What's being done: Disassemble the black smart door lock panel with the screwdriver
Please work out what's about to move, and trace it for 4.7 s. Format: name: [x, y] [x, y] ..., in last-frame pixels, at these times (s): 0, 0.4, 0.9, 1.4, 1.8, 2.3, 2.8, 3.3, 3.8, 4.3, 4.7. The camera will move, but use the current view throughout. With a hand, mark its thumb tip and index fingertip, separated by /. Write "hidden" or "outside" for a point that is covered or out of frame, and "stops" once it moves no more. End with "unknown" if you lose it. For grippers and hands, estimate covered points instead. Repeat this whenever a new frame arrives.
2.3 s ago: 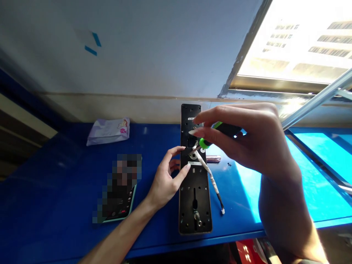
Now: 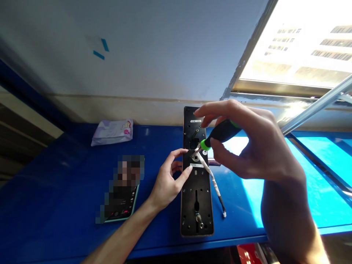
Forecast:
green and black screwdriver: [216, 137] [217, 133] [220, 132] [224, 133] [227, 135] [242, 131] [278, 139] [286, 142] [288, 141] [286, 140] [261, 141]
left hand: [191, 166]/[188, 152] [190, 164]/[188, 153] [192, 158]/[189, 158] [188, 155]/[188, 156] [189, 156]/[190, 156] [191, 154]/[194, 155] [224, 155]/[231, 157] [228, 158]/[231, 163] [229, 162]/[233, 166] [236, 155]/[245, 154] [191, 164]/[196, 158]
right hand: [210, 140]/[195, 121] [220, 140]/[198, 118] [223, 139]/[199, 118] [224, 139]/[202, 122] [227, 138]/[206, 122] [237, 140]/[224, 112] [269, 141]/[255, 117] [278, 141]/[264, 123] [281, 141]/[267, 124] [281, 141]/[267, 119] [255, 144]/[243, 130]

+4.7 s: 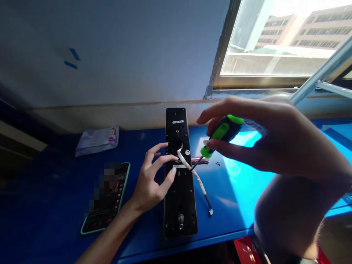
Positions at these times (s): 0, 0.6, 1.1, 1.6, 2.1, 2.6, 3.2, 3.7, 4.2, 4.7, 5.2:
green and black screwdriver: [215, 140] [190, 152] [195, 150] [196, 145] stops
black smart door lock panel: [179, 170] [179, 170] [180, 165] [180, 157] stops
left hand: [172, 167]/[177, 160] [186, 180]/[187, 172] [187, 172]/[188, 165] [187, 164]/[187, 158] [184, 164]/[182, 153] [181, 164]/[182, 154] [176, 161]/[176, 164] [178, 161]/[175, 151] [183, 165]/[183, 154] stops
right hand: [208, 144]/[198, 131] [182, 157]/[182, 148] [175, 150]/[191, 157] [181, 150]/[177, 146] [180, 145]/[180, 139] [184, 142]/[185, 139] [181, 146]/[181, 129] [187, 139]/[181, 135] [195, 142]/[173, 133] [194, 143]/[173, 131] [184, 145]/[182, 139]

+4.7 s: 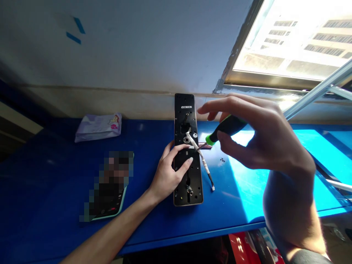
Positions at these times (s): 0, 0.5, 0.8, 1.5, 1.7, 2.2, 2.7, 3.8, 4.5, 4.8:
green and black screwdriver: [218, 133] [220, 134] [218, 132] [220, 133] [218, 133] [219, 133] [219, 134] [218, 132] [221, 132] [226, 130]
left hand: [191, 159]/[190, 147] [190, 159]/[190, 147] [190, 159]/[190, 147] [190, 159]/[190, 147] [190, 159]/[190, 148] [190, 159]/[190, 147] [191, 158]/[190, 148] [189, 158]/[191, 150] [191, 159]/[191, 157] [189, 158]/[190, 156]
right hand: [215, 134]/[196, 120] [206, 135]/[203, 129] [211, 136]/[198, 121] [212, 129]/[200, 123] [210, 135]/[200, 122] [203, 136]/[204, 128] [205, 135]/[201, 127] [212, 133]/[199, 120] [219, 136]/[208, 121] [223, 133]/[215, 119]

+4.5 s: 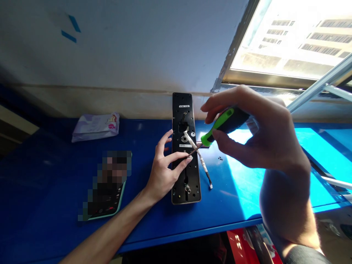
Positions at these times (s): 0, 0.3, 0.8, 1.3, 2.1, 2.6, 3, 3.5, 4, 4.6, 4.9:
left hand: [189, 158]/[189, 156] [187, 157]/[188, 154] [186, 158]/[188, 150] stops
right hand: [215, 134]/[203, 120] [219, 131]/[210, 117] [215, 132]/[200, 122] [218, 134]/[201, 125] [212, 136]/[193, 125] [207, 138]/[187, 117] [208, 137]/[192, 120] [203, 131]/[198, 126] [209, 137]/[193, 118] [205, 130]/[201, 125] [202, 133]/[199, 125]

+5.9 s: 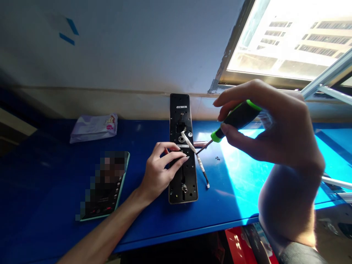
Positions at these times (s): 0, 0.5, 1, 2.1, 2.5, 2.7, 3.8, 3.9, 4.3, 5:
green and black screwdriver: [227, 127] [245, 133] [260, 128] [207, 132] [186, 133] [182, 135] [173, 145] [173, 146] [174, 154] [186, 156]
left hand: [185, 157]/[185, 157] [213, 148]/[214, 153] [212, 152]/[216, 156] [174, 168]/[174, 152] [177, 175]/[178, 154] [177, 175]/[177, 159] [176, 173]/[175, 170] [176, 173]/[175, 169] [177, 175]/[177, 163] [183, 173]/[182, 155]
right hand: [222, 129]/[214, 113] [239, 131]/[227, 119] [256, 127]/[244, 116] [203, 138]/[198, 118] [181, 135]/[178, 121] [177, 138]/[174, 126] [165, 152]/[167, 139] [164, 152]/[168, 139] [160, 153]/[172, 152] [182, 155]/[154, 146]

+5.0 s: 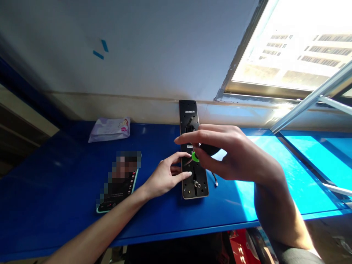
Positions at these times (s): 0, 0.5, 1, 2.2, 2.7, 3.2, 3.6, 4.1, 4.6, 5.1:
green and black screwdriver: [202, 152] [199, 153] [194, 161] [201, 152] [200, 151] [201, 149] [205, 147] stops
right hand: [197, 151]/[175, 142] [192, 153]/[168, 141] [185, 161]/[166, 155] [201, 151]/[178, 139] [204, 152]/[176, 139] [202, 153]/[180, 138] [204, 148]/[184, 137] [206, 147]/[185, 133] stops

